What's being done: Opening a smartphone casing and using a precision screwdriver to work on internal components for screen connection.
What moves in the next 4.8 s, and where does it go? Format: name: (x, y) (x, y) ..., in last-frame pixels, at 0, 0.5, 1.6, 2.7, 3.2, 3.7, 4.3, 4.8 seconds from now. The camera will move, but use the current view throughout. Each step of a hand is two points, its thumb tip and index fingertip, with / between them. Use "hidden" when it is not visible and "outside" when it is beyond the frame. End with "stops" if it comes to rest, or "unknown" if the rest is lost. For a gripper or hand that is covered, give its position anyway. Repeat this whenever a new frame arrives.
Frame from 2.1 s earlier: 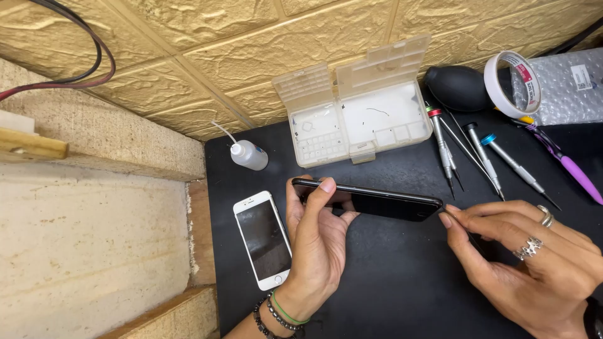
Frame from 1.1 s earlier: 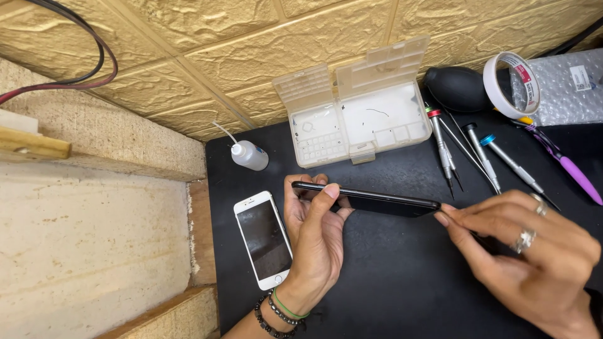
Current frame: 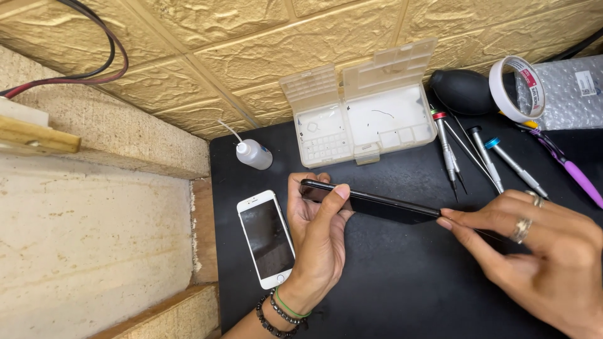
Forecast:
black smartphone: (371, 203) (377, 209) (376, 210) (383, 216) stops
flat metal pry tool: (490, 239) (497, 231) (488, 248) (487, 246) (480, 255) (476, 248) (478, 223) (466, 253)
left hand: (343, 188)/(318, 188) (346, 187)/(324, 190) (351, 190)/(328, 193) (363, 194)/(337, 196) (365, 195)/(337, 196) (364, 194)/(339, 199) stops
right hand: (442, 221)/(448, 222) (448, 243)/(447, 227) (446, 226)/(432, 208) (441, 232)/(433, 215) (437, 231)/(427, 219) (431, 226)/(425, 220) (437, 225)/(421, 219) (427, 223)/(419, 217)

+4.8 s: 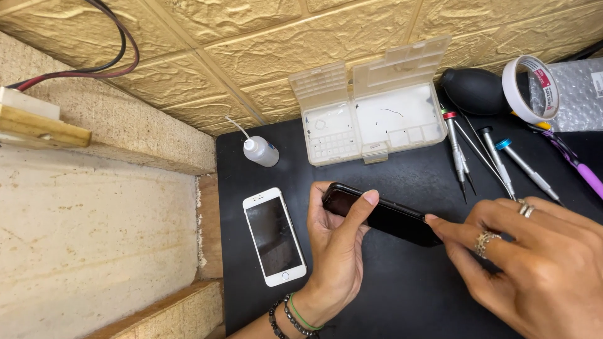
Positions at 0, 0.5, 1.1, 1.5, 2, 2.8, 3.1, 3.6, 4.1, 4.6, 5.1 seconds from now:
black smartphone: (389, 217) (393, 218) (388, 217) (388, 216) (386, 218) (383, 217) (388, 219) (385, 219) (379, 215) (373, 212) (378, 214)
flat metal pry tool: (476, 256) (480, 226) (463, 232) (454, 216) (436, 225) (422, 223) (420, 205) (409, 211) (401, 210) (396, 220) (401, 210)
left hand: (371, 194)/(344, 202) (374, 196)/(347, 201) (375, 194)/(348, 199) (375, 193)/(348, 197) (349, 186)/(347, 198) (336, 183)/(345, 197) (339, 185)/(348, 199) (338, 184)/(348, 196) (332, 183)/(346, 201) stops
right hand: (436, 224)/(428, 219) (441, 221)/(424, 213) (420, 218)/(409, 209) (418, 216)/(407, 201) (397, 217)/(384, 204) (387, 201)/(376, 199) (381, 209)/(368, 195) (370, 200)/(359, 188) (370, 200)/(355, 191) (365, 189)/(356, 190) (369, 187)/(357, 184)

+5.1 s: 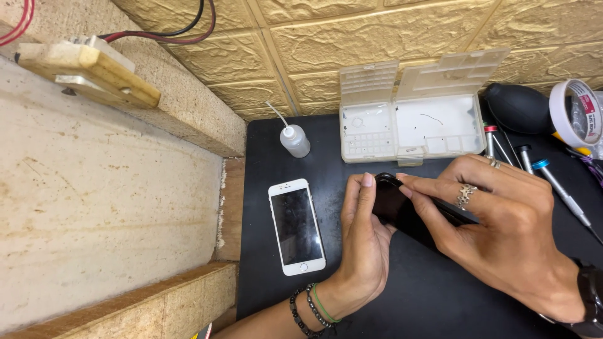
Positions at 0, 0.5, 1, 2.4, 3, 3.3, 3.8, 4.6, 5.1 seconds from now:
black smartphone: (409, 212) (407, 211) (409, 212) (429, 215) (418, 211) (412, 214) (435, 205) (440, 227) (432, 238)
flat metal pry tool: (445, 206) (441, 204) (438, 197) (532, 230) (512, 223) (529, 220) stops
left hand: (367, 178)/(378, 197) (367, 178)/(379, 194) (366, 175)/(380, 192) (380, 181)/(375, 184) (370, 173)/(376, 178) (368, 171)/(374, 174) (404, 197)/(391, 139) (397, 248)/(418, 166) (387, 252)/(394, 196)
right hand: (410, 182)/(401, 178) (404, 183)/(395, 178) (399, 182)/(392, 170) (536, 226)/(517, 215) (525, 221)/(529, 210) (475, 284)/(476, 207) (478, 265)/(467, 197) (485, 285)/(465, 206) (455, 290)/(450, 208)

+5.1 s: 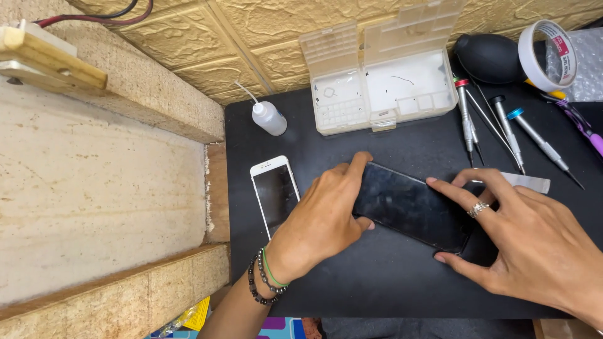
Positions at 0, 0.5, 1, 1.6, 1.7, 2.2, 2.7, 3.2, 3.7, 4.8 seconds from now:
black smartphone: (413, 208) (412, 213) (407, 211) (405, 210) (405, 211) (404, 209) (408, 210) (414, 214) (434, 184) (368, 161)
flat metal pry tool: (516, 182) (516, 182) (516, 182) (516, 182) (516, 182) (516, 182) (516, 182) (495, 178) (551, 179) (458, 209)
left hand: (368, 225)/(371, 170) (364, 233)/(356, 195) (349, 221)/(376, 160) (344, 219)/(377, 163) (345, 221)/(378, 164) (345, 223)/(372, 166) (349, 224)/(367, 178) (393, 242)/(400, 181) (419, 226)/(395, 176) (408, 177)/(403, 167)
right hand: (441, 257)/(431, 176) (443, 253)/(425, 178) (442, 252)/(444, 190) (442, 259)/(442, 203) (444, 259)/(442, 204) (448, 248)/(448, 197) (439, 249)/(448, 201) (498, 187)/(487, 164) (538, 175)/(530, 161) (439, 207)/(432, 190)

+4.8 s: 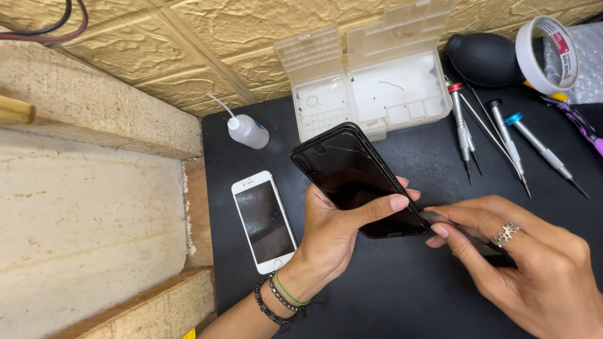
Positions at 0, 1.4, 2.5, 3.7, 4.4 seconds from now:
flat metal pry tool: (462, 233) (468, 248) (470, 227) (466, 237) (467, 233)
left hand: (405, 200)/(399, 189) (404, 197)/(392, 186) (399, 193)/(403, 181) (395, 193)/(402, 169) (405, 215)/(396, 175)
right hand: (440, 232)/(432, 213) (443, 237)/(435, 223) (445, 229)/(436, 224) (446, 235)/(440, 230) (446, 229)/(441, 224)

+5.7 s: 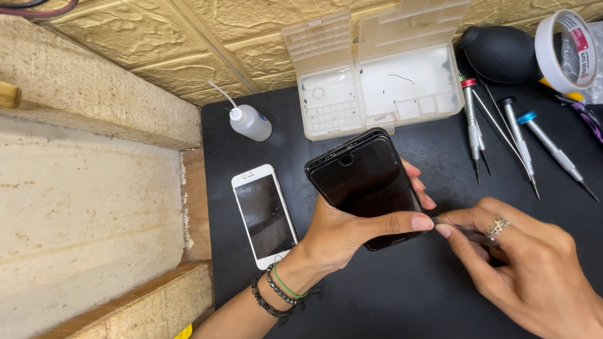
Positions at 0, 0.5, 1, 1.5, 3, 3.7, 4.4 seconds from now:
flat metal pry tool: (471, 234) (473, 236) (471, 241) (474, 234) (469, 240) (467, 253) (484, 248)
left hand: (428, 223)/(417, 179) (425, 224)/(421, 183) (422, 217)/(409, 174) (413, 209)/(402, 169) (407, 201)/(395, 166) (410, 202)/(398, 167) (414, 204)/(407, 168)
right hand: (452, 230)/(444, 225) (444, 236)/(450, 253) (446, 238)/(441, 236) (445, 234)/(441, 244) (441, 239)/(441, 245) (438, 238)/(447, 258) (449, 246)/(443, 245)

